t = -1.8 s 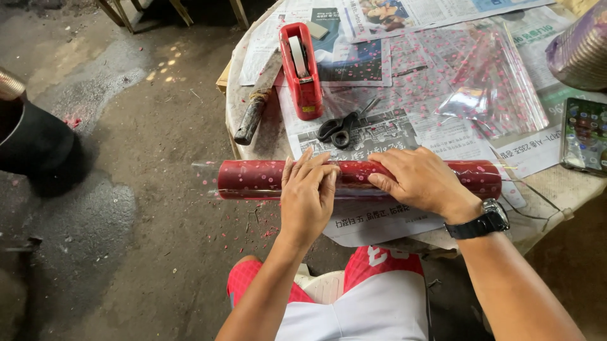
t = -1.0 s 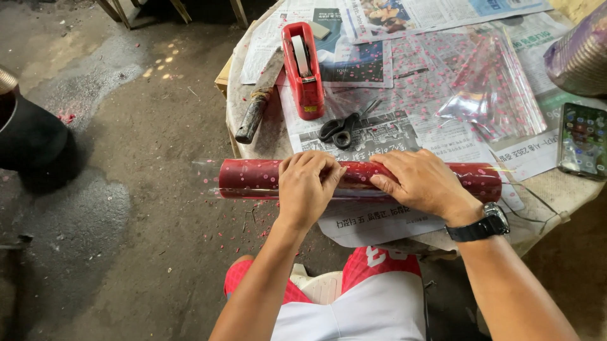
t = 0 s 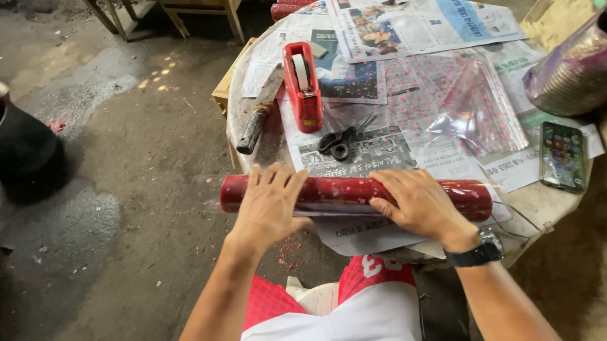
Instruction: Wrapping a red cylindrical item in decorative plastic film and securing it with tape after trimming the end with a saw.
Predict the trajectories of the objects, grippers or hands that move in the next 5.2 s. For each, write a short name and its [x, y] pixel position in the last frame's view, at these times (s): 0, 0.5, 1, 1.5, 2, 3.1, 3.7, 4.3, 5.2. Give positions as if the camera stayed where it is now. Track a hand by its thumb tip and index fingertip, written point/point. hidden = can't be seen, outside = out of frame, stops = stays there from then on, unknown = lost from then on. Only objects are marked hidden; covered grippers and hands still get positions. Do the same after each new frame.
red cylinder wrapped in dotted plastic film: [356, 196] [359, 197] [356, 195] [360, 196] [355, 198] [342, 199] [346, 197] [349, 196] [353, 198]
left hand: [315, 224]/[306, 172] [303, 170]/[294, 144] [306, 81]/[308, 89] [303, 113]/[300, 119] [201, 177]/[208, 181] [212, 180]/[226, 186] [229, 180]/[227, 179] [235, 175]/[230, 176] [246, 180]/[240, 162]
right hand: [371, 201]/[369, 173] [322, 216]/[326, 169] [324, 214]/[329, 169] [320, 217]/[331, 170] [292, 204]/[302, 167] [272, 194]/[267, 176] [272, 193]/[266, 175] [272, 194]/[269, 174] [275, 202]/[269, 177]

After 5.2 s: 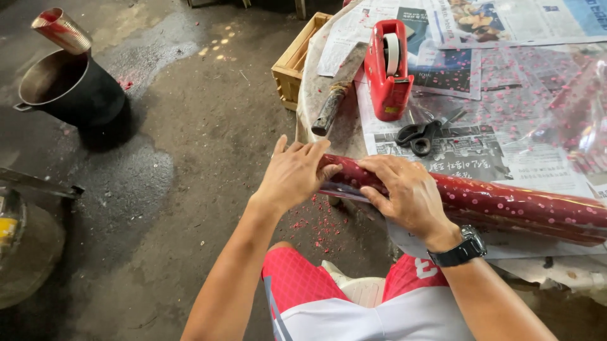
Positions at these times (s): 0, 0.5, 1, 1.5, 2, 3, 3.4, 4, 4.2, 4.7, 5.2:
red cylinder wrapped in dotted plastic film: [455, 200] [428, 190] [413, 178] [427, 179] [436, 177] [435, 179] [446, 178] [459, 177] [458, 177] [447, 178] [449, 178]
left hand: [337, 162]/[328, 143] [369, 203]/[368, 157] [342, 189]/[352, 142] [419, 196]/[415, 151] [429, 145]/[417, 128] [411, 90]/[409, 100] [451, 103]/[444, 108] [570, 187]/[566, 188] [561, 190]/[561, 182] [563, 186]/[554, 182] [568, 188]/[565, 156]
right hand: [362, 190]/[359, 163] [524, 239]/[535, 180] [516, 224]/[523, 172] [579, 200]/[583, 175] [595, 189]/[588, 190] [591, 192]/[584, 190] [601, 190]/[591, 191] [605, 189]/[591, 193] outside/[596, 192] [597, 194]/[585, 195] [598, 195]/[586, 198]

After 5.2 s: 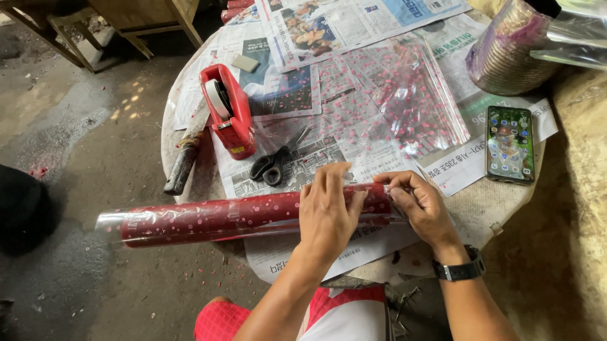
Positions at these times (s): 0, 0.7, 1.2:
red cylinder wrapped in dotted plastic film: [259, 215] [249, 223] [239, 224]
left hand: [363, 191]/[346, 165] [355, 244]/[331, 190] [256, 248]/[231, 212]
right hand: [392, 189]/[388, 193] [389, 199]/[390, 202] [324, 244]/[313, 195]

